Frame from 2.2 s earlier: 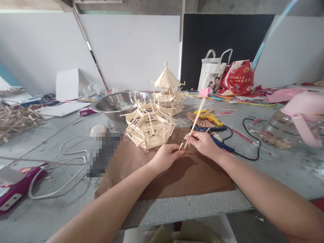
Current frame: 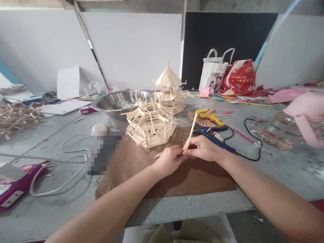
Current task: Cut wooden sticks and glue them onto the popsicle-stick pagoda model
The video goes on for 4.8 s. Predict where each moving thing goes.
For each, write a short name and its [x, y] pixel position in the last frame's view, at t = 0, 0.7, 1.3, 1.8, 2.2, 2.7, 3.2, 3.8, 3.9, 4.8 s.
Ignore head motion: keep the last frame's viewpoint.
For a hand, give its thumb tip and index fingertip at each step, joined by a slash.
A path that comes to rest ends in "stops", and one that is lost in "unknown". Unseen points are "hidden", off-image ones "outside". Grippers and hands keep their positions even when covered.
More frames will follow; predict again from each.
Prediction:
long wooden stick: [191, 132] [193, 134] [190, 133] [177, 129] [176, 128] [174, 123] [177, 118] [183, 120] stops
blue-handled cutters: [212, 134] [212, 134] [212, 134] [212, 134] [208, 133] [198, 122] [190, 133] [185, 137] stops
left hand: [187, 156]/[186, 161] [188, 156]/[184, 163] [187, 155]/[187, 160] [184, 149]/[184, 153] [183, 148]/[183, 151] [176, 143]/[175, 151] [171, 142]/[171, 149] [170, 143]/[171, 146] stops
right hand: [184, 154]/[185, 154] [185, 156]/[186, 155] [192, 153]/[189, 137] [210, 145]/[207, 124] [214, 139]/[210, 129] [205, 132]/[202, 121] [199, 141]/[190, 128] [195, 143]/[188, 133] [195, 143]/[188, 133] [187, 144]/[191, 138]

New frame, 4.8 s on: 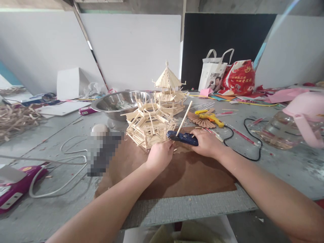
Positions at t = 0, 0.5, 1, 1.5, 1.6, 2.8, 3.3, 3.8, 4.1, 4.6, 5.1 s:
long wooden stick: [183, 121] [183, 121] [182, 121] [185, 119] [186, 120] [190, 124] [190, 125] [190, 124] [190, 123] [190, 122] [189, 121]
left hand: [172, 145]/[172, 148] [172, 145]/[172, 148] [172, 144]/[172, 148] [172, 143]/[173, 146] [172, 143]/[173, 143] [174, 144]/[176, 146] [175, 145]/[177, 143] unknown
right hand: [187, 144]/[191, 138] [185, 142]/[191, 140] [185, 141]/[191, 139] [185, 145]/[188, 137] [187, 147]/[186, 135] [190, 144]/[185, 135] [190, 145]/[185, 133] [190, 145]/[185, 134] [189, 145]/[186, 135] [189, 145]/[188, 135] [189, 145]/[190, 139]

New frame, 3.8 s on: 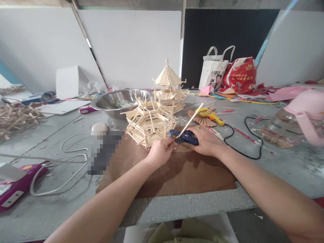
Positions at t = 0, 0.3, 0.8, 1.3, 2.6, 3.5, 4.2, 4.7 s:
long wooden stick: [190, 122] [191, 122] [191, 121] [189, 119] [183, 121] [193, 135] stops
blue-handled cutters: [186, 137] [187, 137] [188, 137] [187, 137] [187, 135] [190, 128] [206, 126] [212, 129]
right hand: [190, 143]/[185, 133] [189, 144]/[186, 133] [189, 143]/[188, 134] [190, 143]/[190, 138] [187, 138]/[189, 139] [194, 130]/[202, 131] [201, 131]/[212, 124] [197, 136]/[194, 134]

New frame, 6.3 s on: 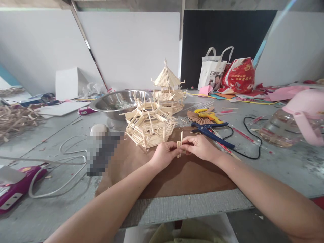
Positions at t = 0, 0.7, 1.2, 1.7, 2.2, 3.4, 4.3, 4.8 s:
short wooden stick piece: [178, 148] [178, 148] [179, 147] [176, 143] [168, 159] hidden hidden hidden
left hand: [183, 150]/[183, 153] [183, 151]/[182, 155] [184, 151]/[182, 157] [179, 148]/[176, 155] [168, 148]/[167, 151] [181, 152]/[181, 154] [179, 153]/[177, 155] [164, 153]/[167, 153]

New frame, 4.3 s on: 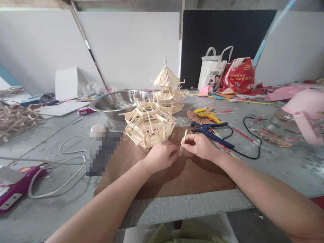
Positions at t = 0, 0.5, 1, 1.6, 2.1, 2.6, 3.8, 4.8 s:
long wooden stick: [183, 142] [183, 142] [183, 142] [181, 143] [178, 143] [178, 142] [170, 130] [173, 131]
blue-handled cutters: [210, 130] [210, 130] [210, 130] [210, 130] [210, 130] hidden [184, 135] [180, 137]
left hand: [178, 153]/[176, 155] [163, 153]/[167, 153] [173, 151]/[178, 148] [183, 152]/[182, 158] [182, 151]/[183, 153] [180, 150]/[181, 153] [169, 141]/[168, 148] [167, 142]/[168, 146]
right hand: [183, 146]/[184, 148] [184, 146]/[185, 148] [183, 146]/[184, 148] [180, 149]/[180, 149] [207, 140]/[210, 122] unknown

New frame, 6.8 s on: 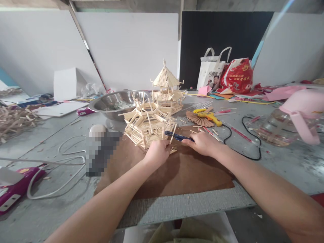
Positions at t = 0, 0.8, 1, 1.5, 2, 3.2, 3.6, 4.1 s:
long wooden stick: [173, 134] [173, 134] [173, 134] [171, 140] [172, 142] [186, 157] [180, 150] [179, 148]
blue-handled cutters: [180, 138] [180, 138] [180, 138] [186, 132] [188, 131] [211, 123] [216, 123] [216, 123]
left hand: [170, 146]/[170, 152] [170, 146]/[169, 153] [170, 145]/[169, 153] [170, 145]/[169, 152] [169, 146]/[167, 150] [181, 158]/[179, 160] [174, 153]/[171, 157] [175, 151]/[172, 155]
right hand: [183, 141]/[191, 144] [182, 140]/[189, 143] [182, 139]/[190, 143] [188, 135]/[197, 138] [188, 135]/[197, 132] [209, 125]/[218, 124] [207, 130]/[209, 132] [213, 133]/[213, 132]

